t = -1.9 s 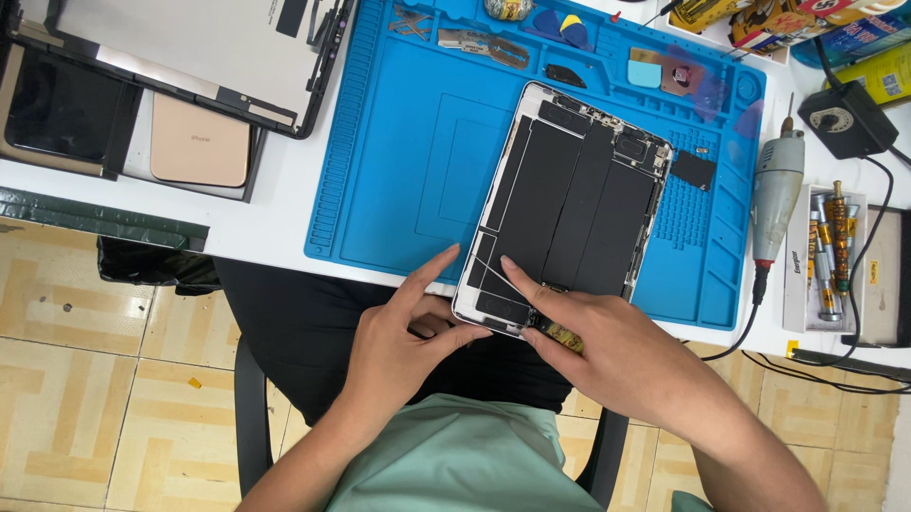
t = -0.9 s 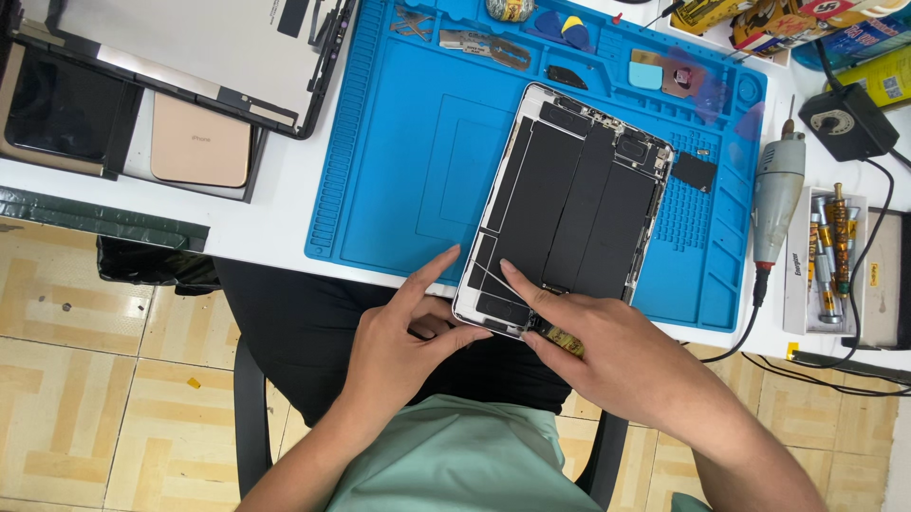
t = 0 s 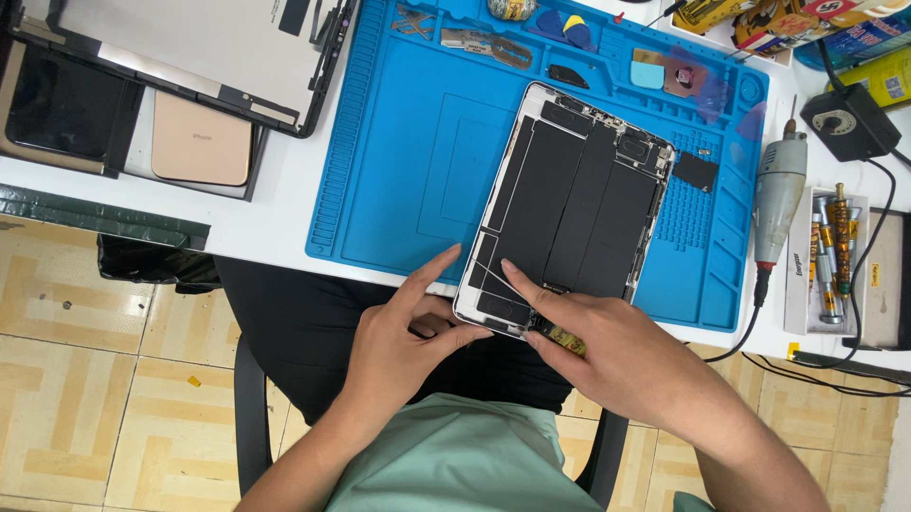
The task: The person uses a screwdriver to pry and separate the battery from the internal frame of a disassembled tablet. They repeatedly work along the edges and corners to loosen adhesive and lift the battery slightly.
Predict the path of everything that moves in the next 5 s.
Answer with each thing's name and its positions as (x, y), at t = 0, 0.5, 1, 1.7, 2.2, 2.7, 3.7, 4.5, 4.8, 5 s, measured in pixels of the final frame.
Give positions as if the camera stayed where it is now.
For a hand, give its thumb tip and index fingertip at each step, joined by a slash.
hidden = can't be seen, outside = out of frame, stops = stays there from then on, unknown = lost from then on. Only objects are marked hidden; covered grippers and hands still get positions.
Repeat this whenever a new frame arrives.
screwdriver with black and yellow handle: (562, 337) (562, 336) (563, 339) (561, 335) (557, 432) (585, 438) (547, 384) stops
left hand: (485, 335)/(454, 246) (486, 333)/(455, 246) (485, 334)/(455, 247) (487, 338)/(453, 246) (457, 398)/(475, 407) (407, 404)/(399, 432) (470, 327)/(461, 278) stops
right hand: (529, 341)/(502, 260) (530, 342)/(502, 260) (529, 344)/(502, 261) (524, 339)/(503, 255) (530, 447)/(473, 382) (558, 457)/(494, 398) (515, 389)/(491, 302) stops

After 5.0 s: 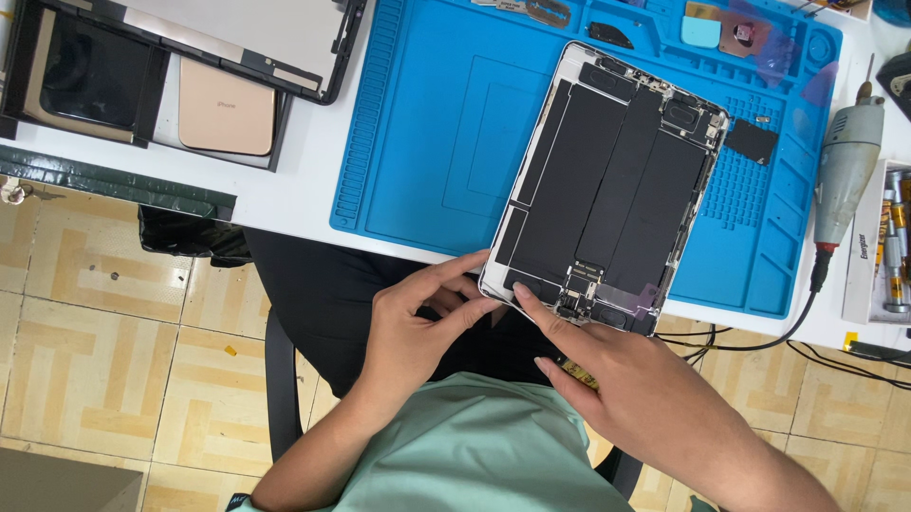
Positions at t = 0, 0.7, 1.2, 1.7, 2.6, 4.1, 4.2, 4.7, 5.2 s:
screwdriver with black and yellow handle: (575, 370) (581, 373) (575, 370) (573, 371) (559, 367) (546, 486) (549, 497) outside (554, 500)
left hand: (495, 306)/(487, 254) (495, 304)/(487, 253) (493, 303)/(488, 253) (494, 305)/(489, 255) (493, 303)/(489, 255) (492, 466)/(491, 463) (493, 486)/(496, 486) outside outside
right hand: (543, 373)/(516, 283) (545, 377)/(515, 286) (541, 373)/(514, 284) (540, 374)/(515, 283) (528, 367)/(513, 276) (519, 506)/(476, 461) outside/(477, 465) outside/(479, 494) outside/(476, 488)

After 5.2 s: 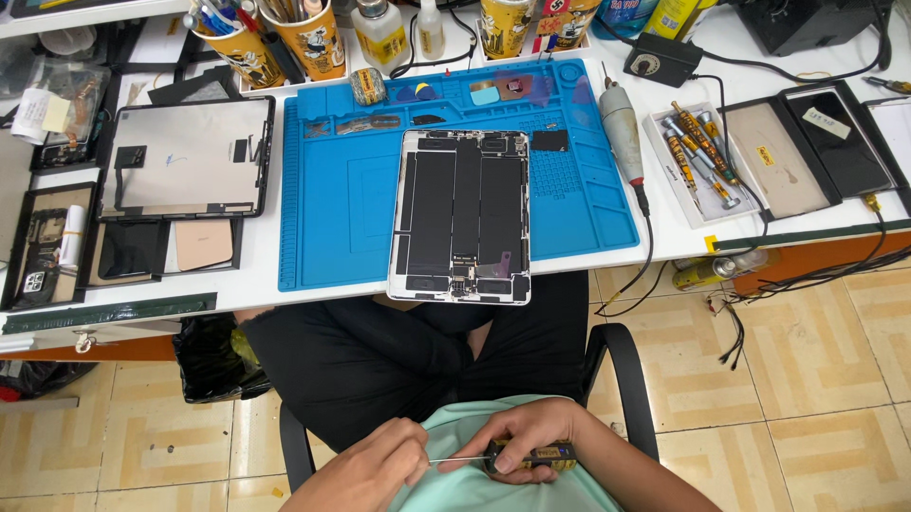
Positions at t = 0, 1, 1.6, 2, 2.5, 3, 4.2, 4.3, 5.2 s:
opened tablet body with black battery: (463, 213) (463, 213) (463, 213) (450, 217) (431, 259) (436, 246) (421, 237) stops
screwdriver with black and yellow handle: (508, 455) (549, 437) (545, 430) (549, 426) (550, 417) (505, 281) (406, 250) stops
left hand: (418, 470)/(405, 486) (139, 408)/(150, 397) (415, 341)/(427, 323) (423, 295)/(436, 286) (360, 313)/(381, 303) (351, 300)/(366, 292) (361, 306)/(339, 274) stops
right hand: (499, 469)/(444, 469) (554, 456)/(493, 439) (552, 453)/(493, 426) (554, 447)/(501, 419) (567, 447)/(508, 415) (483, 304)/(452, 235) (396, 268)/(355, 235) stops

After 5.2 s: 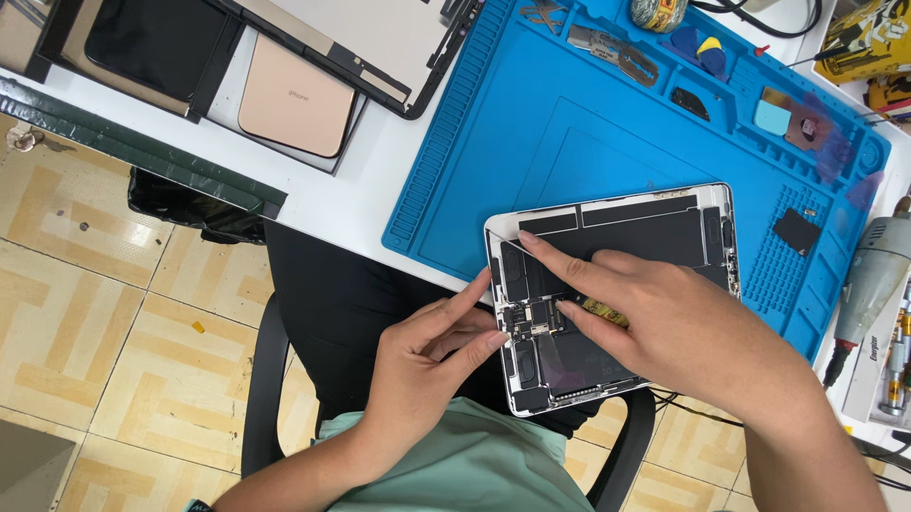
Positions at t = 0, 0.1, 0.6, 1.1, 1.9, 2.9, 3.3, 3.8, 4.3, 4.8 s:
screwdriver with black and yellow handle: (599, 309) (600, 309) (593, 312) (590, 316) (583, 316) (589, 289) (629, 288) (674, 340) outside outside
left hand: (497, 342)/(486, 275) (499, 342)/(486, 276) (500, 339)/(484, 271) (455, 293)/(458, 263) (451, 274)/(491, 249) (447, 279)/(498, 253) (441, 257)/(501, 232) (461, 256)/(508, 222) outside outside
right hand: (569, 317)/(522, 233) (569, 316)/(521, 234) (573, 320)/(529, 238) (572, 322)/(530, 238) (567, 319)/(527, 238) (553, 283)/(553, 197) (587, 288)/(574, 183) (627, 338)/(622, 231) outside/(507, 477) outside

